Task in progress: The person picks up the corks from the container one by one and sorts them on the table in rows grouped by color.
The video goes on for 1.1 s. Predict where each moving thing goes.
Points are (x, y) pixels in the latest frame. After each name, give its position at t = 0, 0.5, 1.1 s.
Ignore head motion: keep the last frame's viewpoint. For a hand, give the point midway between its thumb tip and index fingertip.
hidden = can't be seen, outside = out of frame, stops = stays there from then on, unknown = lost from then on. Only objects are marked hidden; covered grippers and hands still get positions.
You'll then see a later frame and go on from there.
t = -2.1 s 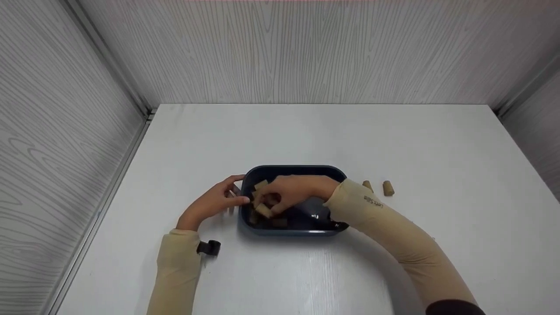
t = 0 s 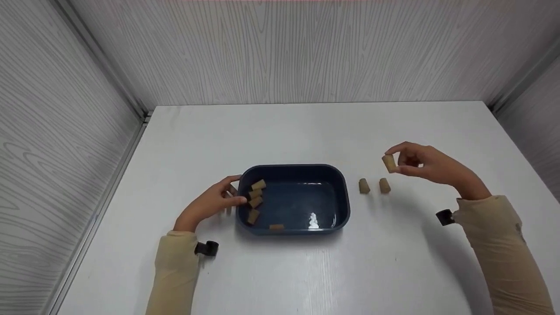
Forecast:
light tan cork: (389, 163) (406, 177) (408, 188)
right hand: (387, 159) (402, 174) (403, 184)

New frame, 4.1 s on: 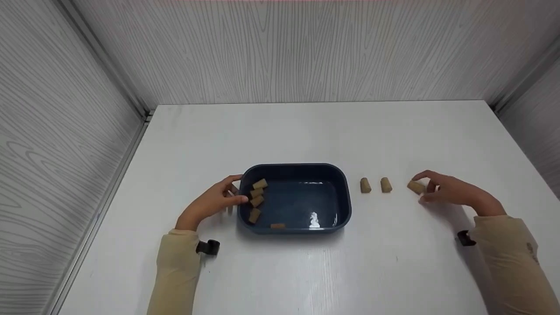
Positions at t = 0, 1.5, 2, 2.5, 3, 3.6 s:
right hand: (412, 186) (408, 181) (407, 182) (405, 181) (407, 180) (410, 172)

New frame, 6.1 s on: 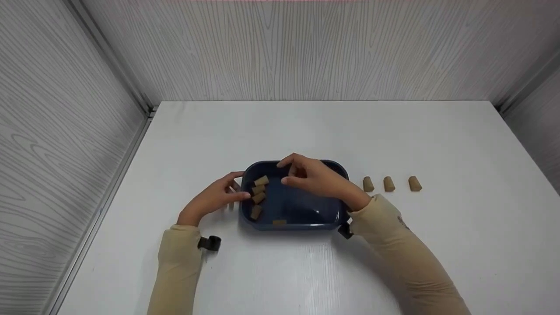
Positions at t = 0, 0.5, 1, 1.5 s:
right hand: (277, 169) (274, 176) (266, 169) (253, 167)

